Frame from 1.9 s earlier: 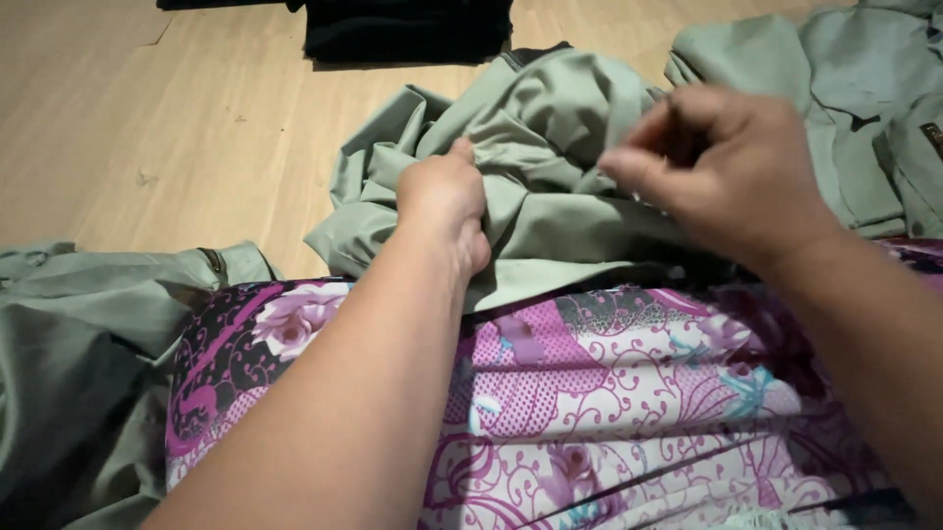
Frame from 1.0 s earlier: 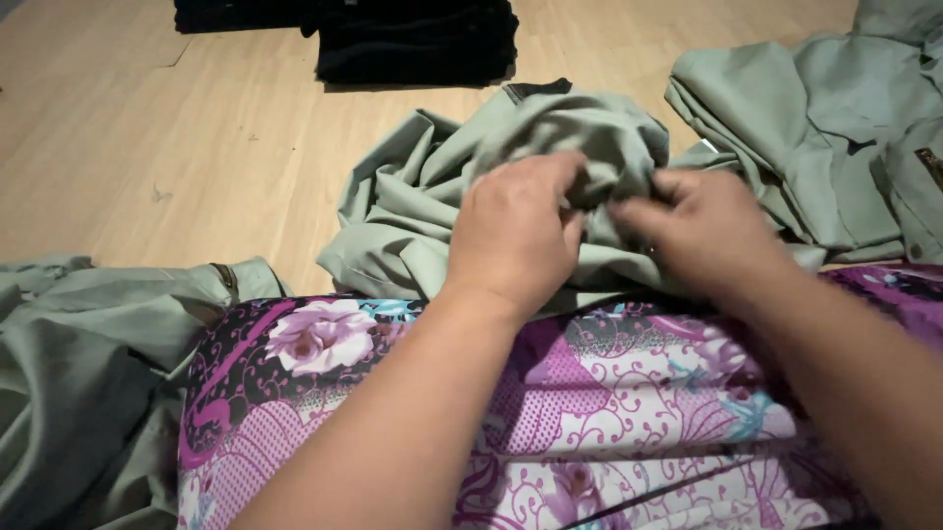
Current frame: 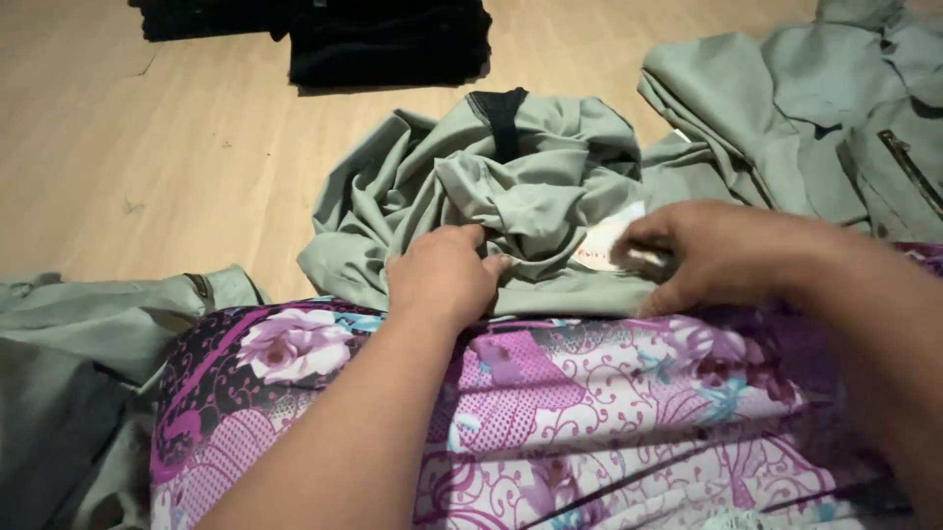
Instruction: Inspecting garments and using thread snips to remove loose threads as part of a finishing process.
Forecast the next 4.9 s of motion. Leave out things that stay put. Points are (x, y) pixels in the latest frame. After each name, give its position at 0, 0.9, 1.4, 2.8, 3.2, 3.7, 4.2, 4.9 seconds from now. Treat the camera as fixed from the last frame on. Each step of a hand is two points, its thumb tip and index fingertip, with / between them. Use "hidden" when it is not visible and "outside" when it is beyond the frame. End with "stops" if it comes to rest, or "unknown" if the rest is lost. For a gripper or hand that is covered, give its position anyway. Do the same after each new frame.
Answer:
sage green shirt: (494, 206) (468, 209) (480, 186) (442, 161) (448, 164) (427, 189) (504, 171) (507, 164)
black thread snips: hidden hidden hidden hidden hidden (585, 258) (611, 246) (658, 224)
left hand: (511, 255)/(484, 234) (625, 314)/(566, 270) (505, 233)/(510, 243) (208, 262)/(217, 235) (421, 181)/(377, 109) (526, 255)/(548, 253) (492, 145)/(481, 169) (463, 114)/(501, 60)
right hand: (651, 310)/(625, 250) (620, 225)/(586, 227) (605, 190)/(598, 187) (778, 153)/(784, 132) (627, 219)/(609, 195) (561, 166)/(562, 212) (562, 266)/(562, 254) (627, 149)/(604, 169)

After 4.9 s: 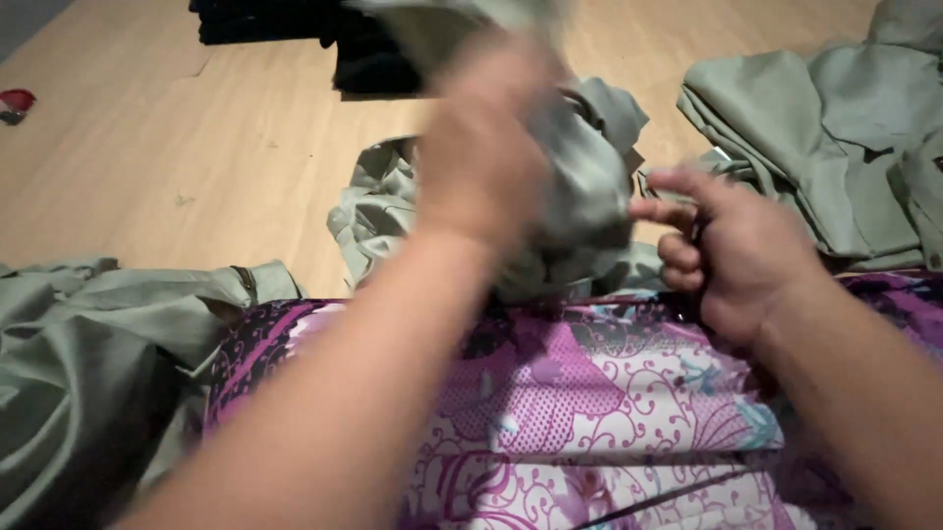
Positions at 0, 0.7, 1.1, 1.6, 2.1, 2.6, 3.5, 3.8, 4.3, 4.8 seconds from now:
sage green shirt: (553, 177) (521, 198) (525, 208) (522, 205) (524, 205) (520, 208) (519, 210) (497, 211) (520, 216) (515, 226)
black thread snips: (698, 243) (700, 298) (709, 284) (729, 255) (735, 235) (714, 234) (750, 213) (663, 263) (658, 269) (652, 270)
left hand: (514, 127)/(555, 78) (622, 267)/(602, 207) (629, 249)/(602, 242) (600, 258)/(610, 292) (591, 258)/(601, 278) (581, 269)/(578, 260) (592, 277)/(593, 249) (582, 238)/(585, 258) (474, 240)/(452, 222) (461, 222)/(457, 228)
right hand: (672, 168)/(646, 186) (708, 241)/(694, 235) (713, 240)/(677, 239) (707, 267)/(650, 212) (680, 248)/(715, 253) (682, 226)/(662, 239) (697, 218)/(696, 197) (623, 285)/(621, 255) (613, 293)/(615, 263) (610, 292)/(612, 265)

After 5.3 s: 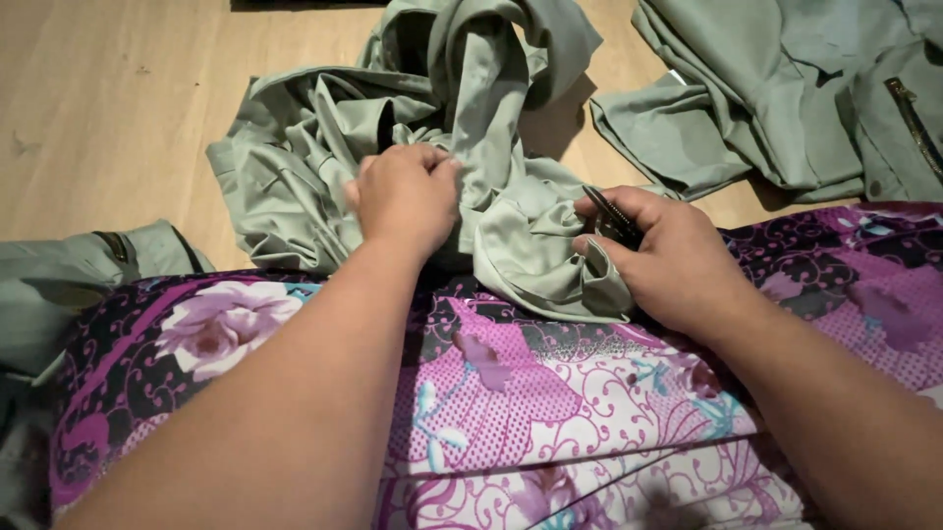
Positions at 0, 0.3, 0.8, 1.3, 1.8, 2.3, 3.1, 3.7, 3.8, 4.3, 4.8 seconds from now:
sage green shirt: (464, 162) (437, 134) (445, 139) (422, 148) (436, 151) (438, 140) (425, 135) (432, 135) (433, 139) stops
black thread snips: (613, 218) (645, 138) (593, 184) (675, 175) (763, 165) (835, 149) (671, 215) (665, 190) (663, 186) (658, 166) (625, 177)
left hand: (459, 163)/(454, 161) (473, 149)/(476, 155) (425, 139)/(428, 140) (262, 161)/(262, 153) (390, 165)/(318, 118) (650, 170)/(630, 206) (612, 138)/(556, 131) (556, 185)/(573, 157) (553, 174)/(566, 150) (583, 163)/(580, 133) (528, 185)/(499, 146)
right hand: (574, 239)/(574, 213) (590, 148)/(588, 151) (556, 206)/(559, 187) (632, 280)/(652, 277) (704, 191)/(705, 173) (755, 147)/(752, 136) (634, 217)/(626, 208) (615, 283)/(569, 256) (622, 264)/(570, 242) (608, 176)/(611, 165) (643, 178)/(624, 186)

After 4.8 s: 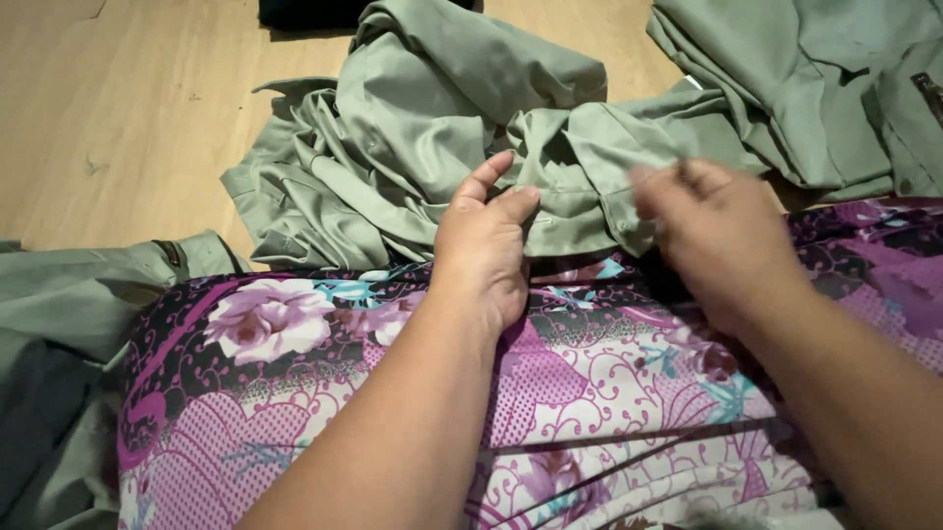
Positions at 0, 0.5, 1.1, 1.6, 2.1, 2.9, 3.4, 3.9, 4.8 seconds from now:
black thread snips: (627, 180) (601, 191) (613, 197) hidden hidden hidden hidden (716, 168) (698, 191)
left hand: (536, 191)/(510, 155) (556, 210)/(498, 167) (542, 213)/(492, 182) (511, 210)/(480, 173) (523, 217)/(503, 188) (493, 215)/(474, 192) (480, 208)/(468, 192) (468, 210)/(476, 184) (520, 150)/(546, 157)
right hand: (644, 180)/(627, 189) (569, 205)/(571, 196) (578, 210)/(572, 190) (573, 253)/(589, 185) (593, 210)/(592, 211) (628, 205)/(616, 202) (695, 153)/(696, 145) (637, 174)/(678, 157) (680, 181)/(653, 173)

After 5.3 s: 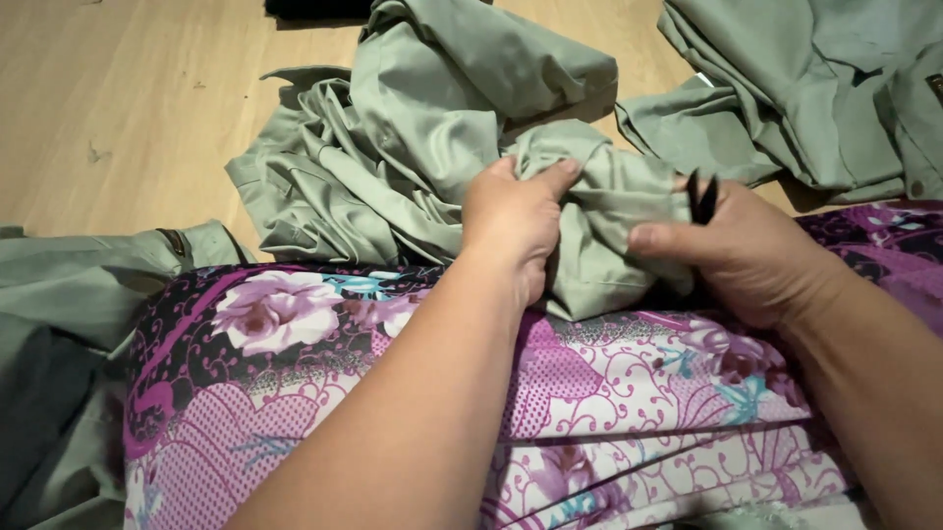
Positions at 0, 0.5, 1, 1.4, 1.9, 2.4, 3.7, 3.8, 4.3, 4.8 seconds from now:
sage green shirt: (457, 162) (458, 158) (457, 164) (466, 134) (470, 186) (472, 202) (489, 208) (491, 207) (434, 192) (429, 206)
black thread snips: (701, 203) (705, 191) (688, 196) (676, 201) (662, 205) (627, 186) (643, 195) (657, 195) (677, 194) (704, 193)
left hand: (576, 162)/(558, 153) (513, 230)/(534, 181) (518, 208)/(515, 202) (487, 183)/(489, 154) (605, 297)/(602, 299) (597, 291)/(588, 300) (581, 269)/(560, 271) (618, 278)/(560, 276) (597, 160)/(514, 140) (553, 172)/(557, 132)
right hand: (629, 245)/(621, 222) (652, 189)/(637, 220) (587, 269)/(583, 251) (602, 251)/(590, 237) (607, 211)/(620, 180) (580, 215)/(596, 149) (589, 213)/(624, 198) (607, 214)/(624, 204) (605, 243)/(589, 243) (646, 202)/(636, 210)

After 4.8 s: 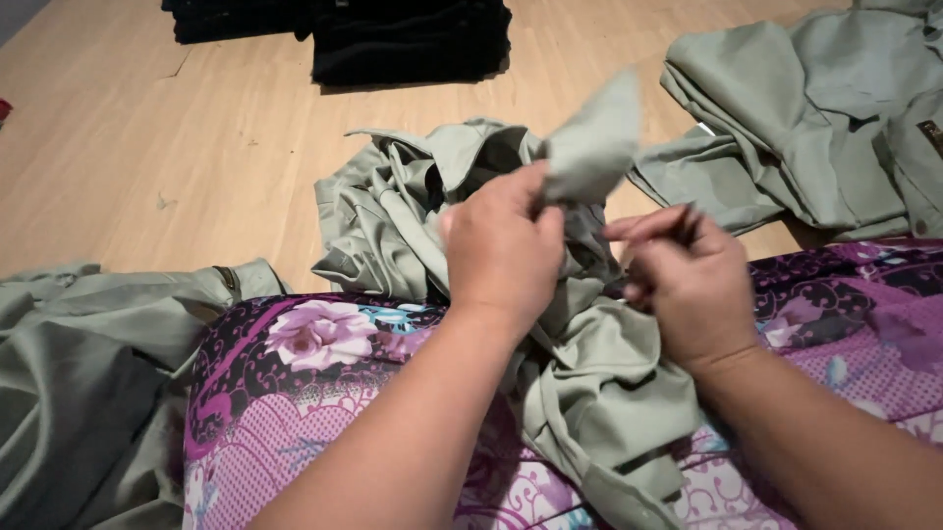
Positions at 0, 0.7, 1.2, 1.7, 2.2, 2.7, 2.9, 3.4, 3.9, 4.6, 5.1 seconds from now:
sage green shirt: (449, 243) (473, 244) (512, 248) (533, 260) (543, 273) (493, 231) stops
black thread snips: (687, 230) hidden hidden (712, 198) (681, 204) (677, 185) (665, 177) (606, 197) (603, 195) stops
left hand: (554, 213)/(558, 180) (603, 230)/(606, 235) (708, 178)/(651, 157) (541, 194)/(571, 196) (568, 118)/(572, 149) (570, 197)/(571, 219) (562, 201)/(550, 231) (570, 187)/(581, 202) (577, 184)/(594, 196) (579, 179)/(594, 192) (568, 177)/(588, 187)
right hand: (637, 238)/(629, 245) (726, 218)/(656, 200) (722, 193)/(687, 170) (643, 202)/(634, 175) (611, 224)/(635, 228) (661, 208)/(644, 175) (654, 195)/(660, 136) (641, 247)/(621, 205) (650, 219)/(633, 205) (654, 221)/(638, 216) (664, 227)/(646, 222)

